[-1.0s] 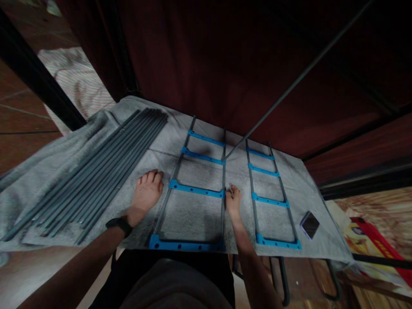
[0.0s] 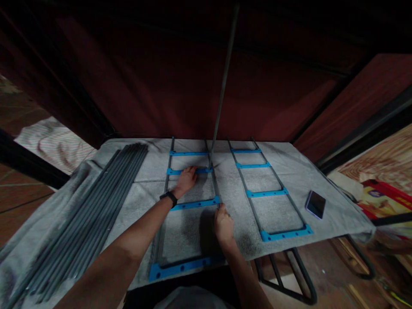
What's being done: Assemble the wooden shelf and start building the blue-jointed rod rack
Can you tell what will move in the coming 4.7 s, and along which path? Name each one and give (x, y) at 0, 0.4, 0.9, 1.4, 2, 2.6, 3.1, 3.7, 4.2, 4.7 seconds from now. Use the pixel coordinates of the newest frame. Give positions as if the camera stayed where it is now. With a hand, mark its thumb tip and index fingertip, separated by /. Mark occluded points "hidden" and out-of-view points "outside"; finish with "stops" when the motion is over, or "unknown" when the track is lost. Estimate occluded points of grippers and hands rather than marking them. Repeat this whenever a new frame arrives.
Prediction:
gray metal rod: hidden hidden hidden hidden (99, 197) (142, 175) (231, 217) (289, 163) (276, 134) (247, 111)
left hand: (195, 175)/(196, 168) (204, 172)/(205, 170) (203, 172)/(205, 170) (187, 176)/(192, 172) (115, 212)/(119, 210) (156, 225)/(161, 217) (198, 232)/(207, 215) (148, 203)/(149, 196) (149, 204)/(149, 194) (151, 204)/(150, 195)
right hand: (220, 213)/(219, 208) (219, 214)/(215, 209) (218, 210)/(215, 208) (217, 211)/(217, 210) (221, 211)/(219, 213) (221, 210)/(218, 209) (220, 215)/(217, 212) (256, 180)/(256, 179) (239, 146)/(240, 157) (219, 128)/(219, 136)

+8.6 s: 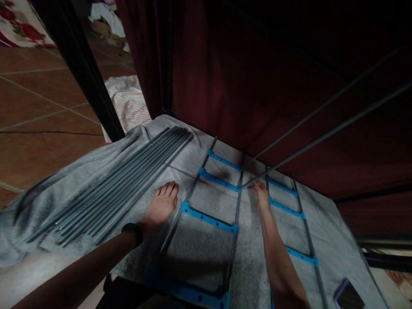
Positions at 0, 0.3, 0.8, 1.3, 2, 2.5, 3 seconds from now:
ladder-shaped rack side with blue crossbars: (214, 202) (214, 202) (214, 202) (216, 202) (216, 200) (180, 188) (161, 184)
left hand: (177, 197)/(179, 187) (177, 197)/(180, 187) (178, 196)/(179, 186) (179, 210)/(182, 204) (185, 216)/(184, 208) (137, 218)/(135, 198) (119, 236)/(120, 195)
right hand: (255, 184)/(254, 183) (246, 244)/(244, 236) (239, 250)/(235, 242) (235, 251)/(235, 240) (233, 250)/(234, 240) (186, 248)/(187, 236) (148, 249)/(155, 235)

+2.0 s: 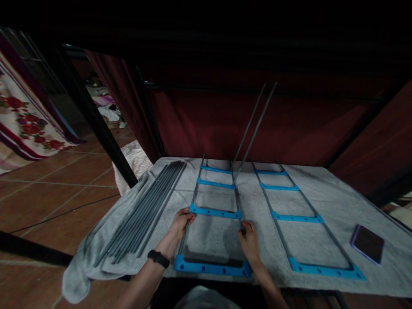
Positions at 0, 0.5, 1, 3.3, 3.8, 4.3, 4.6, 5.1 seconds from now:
ladder-shaped rack side with blue crossbars: (216, 199) (183, 196) (169, 195) hidden hidden (163, 196) stops
ladder-shaped rack side with blue crossbars: (289, 204) (289, 204) (289, 204) (303, 196) (297, 192) (294, 190) (290, 189) (288, 190)
gray metal rod: (254, 137) (254, 137) (254, 137) (254, 137) (254, 137) (254, 137) (254, 137) (224, 197)
left hand: (194, 215)/(192, 210) (159, 208)/(156, 201) (153, 204)/(148, 197) unknown
right hand: (241, 231)/(240, 224) (203, 241)/(201, 233) (175, 250)/(177, 239) (380, 235)/(385, 237) (363, 229)/(353, 217) (354, 224)/(343, 212) (344, 228)/(339, 218) (348, 235)/(340, 221)

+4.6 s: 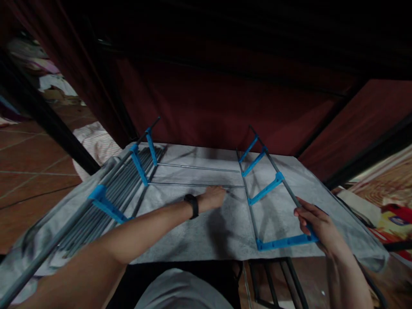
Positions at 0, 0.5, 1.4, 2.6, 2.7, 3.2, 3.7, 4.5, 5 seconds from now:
ladder-shaped rack side with blue crossbars: (261, 176) (257, 175) (256, 172) (242, 170) (243, 171) (255, 171) (258, 173) stops
left hand: (221, 197)/(223, 198) (187, 202)/(193, 192) (188, 187)/(191, 183) stops
right hand: (296, 209)/(295, 200) (299, 214)/(295, 203) (298, 220)/(299, 211) (294, 227)/(293, 218) (292, 227)/(292, 219) (300, 227)/(300, 217) (305, 228)/(306, 219) stops

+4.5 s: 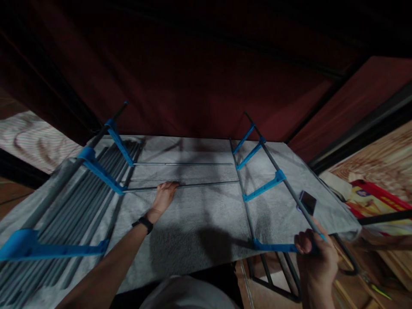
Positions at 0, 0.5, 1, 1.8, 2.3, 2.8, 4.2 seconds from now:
ladder-shaped rack side with blue crossbars: (257, 172) (259, 171) (258, 172) (257, 168) (261, 171) (260, 167) (267, 188)
right hand: (314, 235)/(310, 219) (314, 234)/(311, 223) (313, 231)/(309, 218) (307, 215)/(300, 208) (312, 229)/(305, 220) (306, 227)/(301, 215) (342, 288)/(334, 269)

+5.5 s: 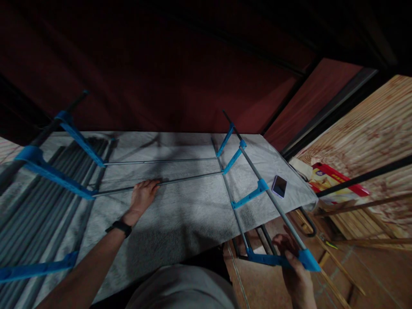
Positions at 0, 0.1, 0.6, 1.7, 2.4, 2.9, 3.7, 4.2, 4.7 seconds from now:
ladder-shaped rack side with blue crossbars: (42, 209) (42, 209) (42, 209) (42, 209) (42, 209) (42, 209) (42, 209) (42, 209) (23, 222)
ladder-shaped rack side with blue crossbars: (242, 176) (242, 176) (242, 176) (252, 176) (242, 177) stops
gray metal rod: (162, 182) (163, 182) (162, 182) (173, 185) (166, 182) (164, 183) (164, 183) (168, 185) (168, 185)
left hand: (159, 187)/(161, 183) (160, 187)/(161, 183) (160, 186)/(161, 184) (207, 154)/(210, 152) (179, 183)/(182, 179) (178, 183)/(182, 180) (179, 184)/(183, 180) (128, 179)/(126, 175) (111, 180)/(104, 175)
right hand: (287, 250)/(287, 232) (282, 251)/(285, 231) (264, 260)/(266, 242) (255, 265)/(246, 247) (224, 175)/(223, 168) (224, 177)/(222, 172) (224, 177)/(223, 172) (211, 174)/(209, 170) (186, 165)/(183, 160)

